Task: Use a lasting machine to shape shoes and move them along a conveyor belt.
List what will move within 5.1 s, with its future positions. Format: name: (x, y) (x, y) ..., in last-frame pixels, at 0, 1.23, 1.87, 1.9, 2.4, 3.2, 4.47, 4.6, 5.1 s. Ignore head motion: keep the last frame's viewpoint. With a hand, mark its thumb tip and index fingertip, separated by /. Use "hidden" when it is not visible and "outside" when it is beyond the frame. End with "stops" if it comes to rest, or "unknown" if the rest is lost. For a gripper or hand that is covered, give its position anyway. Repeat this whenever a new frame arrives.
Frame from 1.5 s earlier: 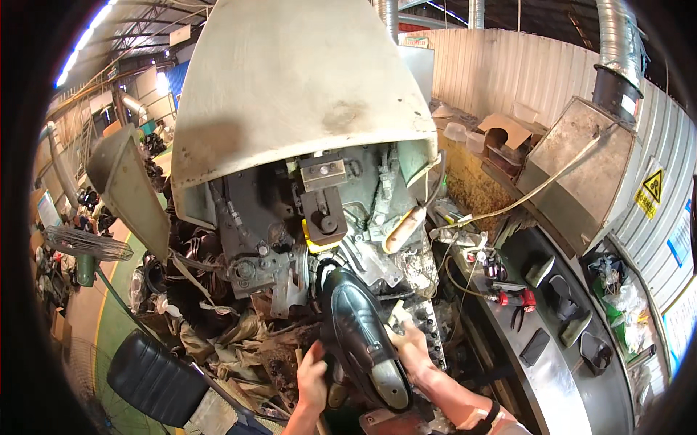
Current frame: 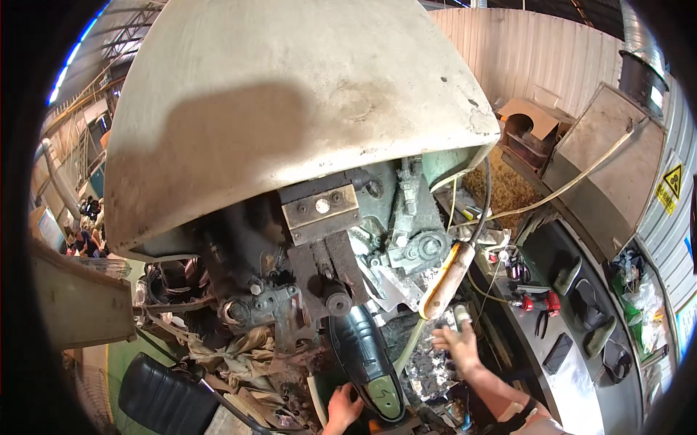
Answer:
black leather loafer upper: (616, 361) (616, 361) (616, 361) (616, 361) (616, 369) (599, 425) (643, 356) (637, 372) (618, 383)
green shoe last: (600, 338) (600, 338) (600, 338) (600, 338) (600, 338) (606, 355) (657, 377) stops
left hand: (363, 397)/(352, 387) (350, 394)/(370, 381) (557, 411)/(564, 400) (555, 414)/(564, 399) (549, 404)/(558, 389) (588, 374)/(596, 354) (626, 401)/(627, 400) (632, 394)/(633, 391) (639, 366)/(637, 365)
right hand: (445, 329)/(454, 318) outside outside outside (620, 383)/(618, 398) outside (630, 411)/(633, 394) (623, 406)/(630, 389) (618, 414)/(628, 398)

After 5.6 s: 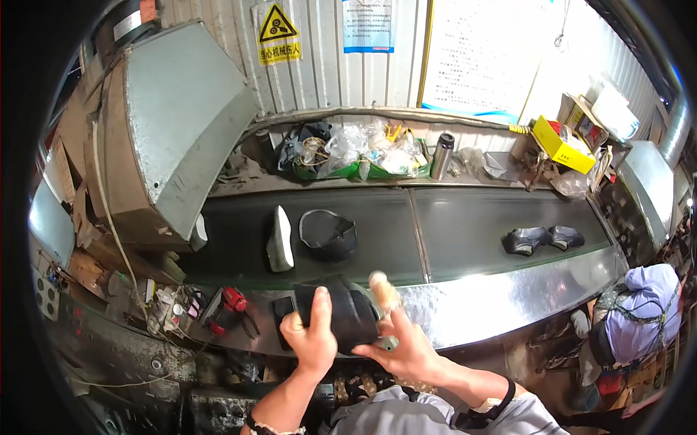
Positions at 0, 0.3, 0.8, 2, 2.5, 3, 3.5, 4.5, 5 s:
black leather loafer upper: (338, 315) (362, 302) (368, 320) (333, 372) outside outside outside stops
green shoe last: (384, 339) (384, 339) (387, 347) (368, 406) outside hidden outside stops
left hand: (325, 294)/(331, 316) (322, 302)/(353, 304) (352, 285)/(350, 287) (297, 341)/(285, 343) unknown
right hand: (360, 350)/(381, 301) (390, 323)/(391, 292) (385, 380)/(388, 373) (349, 359)/(350, 340) outside outside outside outside (221, 413)/(214, 388)

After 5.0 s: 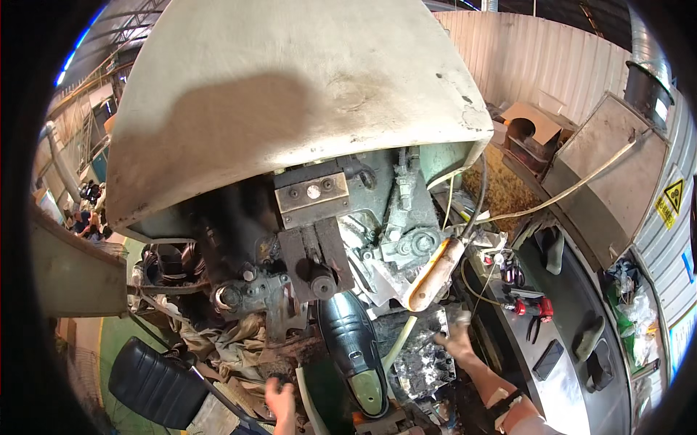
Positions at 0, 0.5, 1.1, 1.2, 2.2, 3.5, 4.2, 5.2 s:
black leather loafer upper: (599, 365) (599, 365) (599, 365) (599, 365) (599, 365) (596, 423) (592, 428) (547, 421)
green shoe last: (589, 338) (589, 338) (589, 338) (589, 338) (589, 338) (602, 352) (597, 401) outside
left hand: (289, 388)/(279, 382) (356, 409)/(357, 395) outside/(232, 421) (208, 430)/(220, 412) (524, 396)/(519, 391) (579, 377)/(582, 351) outside (559, 401)/(553, 389)
right hand: (436, 340)/(451, 323) (446, 351)/(462, 339) (429, 404)/(428, 387) outside/(382, 431) outside outside outside outside

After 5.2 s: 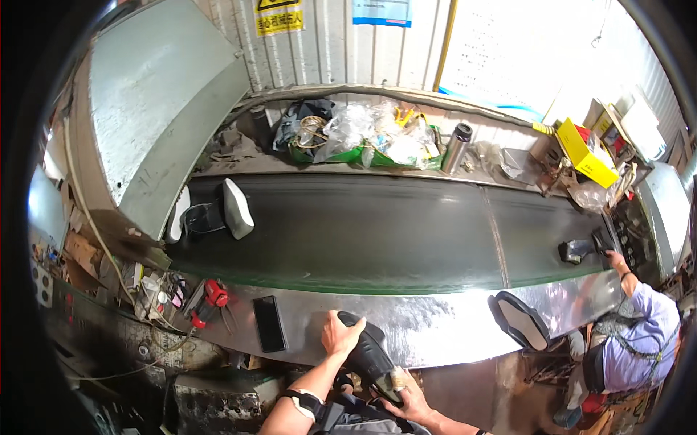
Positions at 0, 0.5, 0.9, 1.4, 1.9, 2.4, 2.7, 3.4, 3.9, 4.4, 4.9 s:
black leather loafer upper: hidden hidden hidden outside hidden hidden hidden hidden hidden hidden (377, 322)
black leather loafer upper: (368, 350) (324, 389) outside hidden hidden outside outside hidden hidden hidden hidden
green shoe last: (389, 384) (367, 420) outside outside outside outside outside outside outside hidden hidden
left hand: (358, 318)/(338, 314) (298, 347)/(286, 348) outside outside outside outside outside outside unknown
right hand: (384, 399)/(394, 377) (347, 373)/(353, 346) outside/(211, 430) outside outside outside outside (197, 402)/(195, 374) outside unknown

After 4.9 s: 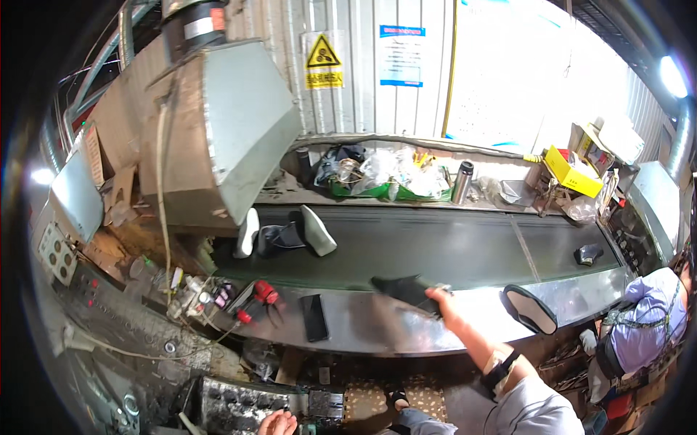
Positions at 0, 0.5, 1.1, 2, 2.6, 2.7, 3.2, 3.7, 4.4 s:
black leather loafer upper: (412, 295) (528, 311) (443, 245) (472, 250) stops
green shoe last: (317, 232) (317, 232) (317, 232) (347, 240) (447, 310) (466, 315) stops
black leather loafer upper: (281, 236) (281, 236) (281, 236) (281, 236) (306, 244) (308, 244) (403, 313) (407, 309) (390, 335)
green shoe last with white insole: (246, 233) (246, 233) (246, 233) (246, 233) (246, 233) (246, 233) (265, 237) (314, 251) (369, 293)
left hand: (283, 418)/(282, 411) (308, 393)/(307, 392) (360, 317)/(356, 315) (352, 259)/(343, 242) (296, 261)/(296, 246) (300, 259)/(299, 252) (284, 255)/(265, 240) (314, 278)/(321, 261) (367, 292)/(376, 302)
right hand: (432, 292)/(433, 294) (507, 312)/(513, 284) (464, 254)/(478, 231) (424, 303)/(435, 293) (447, 335)/(471, 303) (464, 338)/(488, 308) (426, 332)/(440, 325) (443, 317)/(437, 314) (421, 372)/(420, 364)

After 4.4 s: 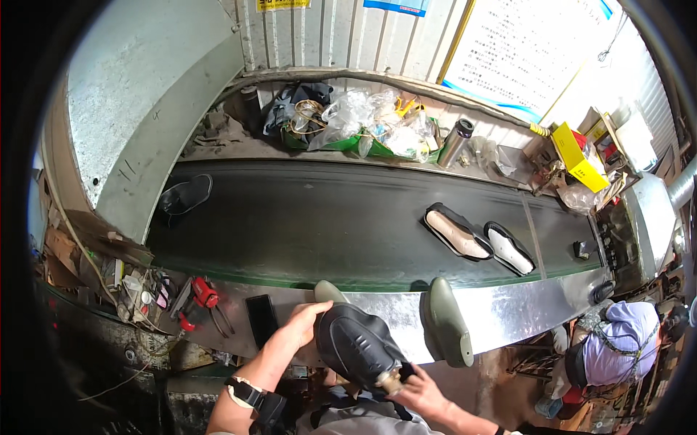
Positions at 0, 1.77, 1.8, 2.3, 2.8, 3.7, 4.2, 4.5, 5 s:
black leather loafer upper: (357, 346) outside outside hidden hidden hidden hidden hidden hidden
green shoe last with white insole: (330, 294) outside outside outside hidden outside hidden hidden hidden
left hand: (328, 295)/(339, 304) outside outside outside unknown
right hand: (394, 394)/(393, 386) outside outside outside outside outside outside/(170, 424) outside/(180, 414) unknown

